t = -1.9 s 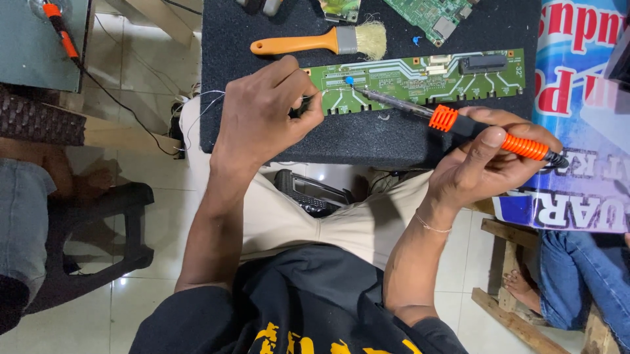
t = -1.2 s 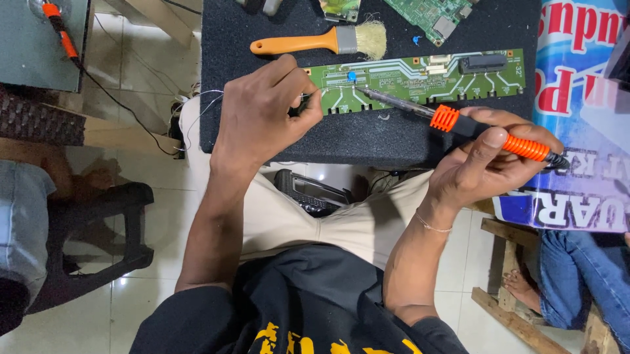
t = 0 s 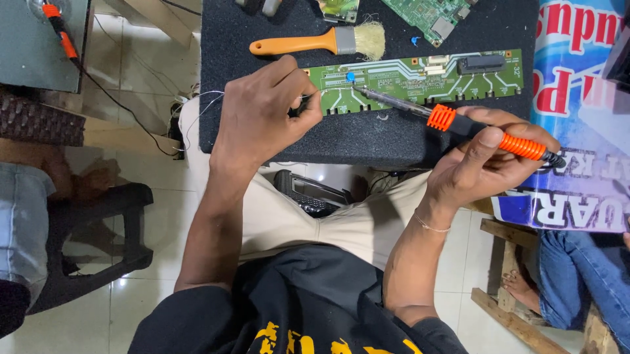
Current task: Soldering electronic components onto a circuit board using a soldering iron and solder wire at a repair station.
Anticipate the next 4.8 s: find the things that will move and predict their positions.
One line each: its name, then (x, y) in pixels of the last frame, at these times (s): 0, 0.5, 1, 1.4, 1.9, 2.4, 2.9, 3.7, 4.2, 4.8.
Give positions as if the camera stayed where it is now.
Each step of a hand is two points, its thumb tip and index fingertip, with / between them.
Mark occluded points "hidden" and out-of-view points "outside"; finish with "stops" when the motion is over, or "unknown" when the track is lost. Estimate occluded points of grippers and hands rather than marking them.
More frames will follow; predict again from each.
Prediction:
orange and black soldering iron: (455, 122) (455, 122) (452, 115) (455, 112) (455, 117) (458, 121) (446, 127) (428, 149) (431, 148) (434, 145)
right hand: (494, 131)/(507, 134) (495, 132)/(509, 134) (494, 121)/(509, 124) (493, 116)/(511, 116) (492, 120)/(512, 124) (495, 127)/(515, 130) (477, 137)/(502, 140) (449, 173)/(472, 179) (450, 172)/(469, 179) (451, 168)/(472, 174)

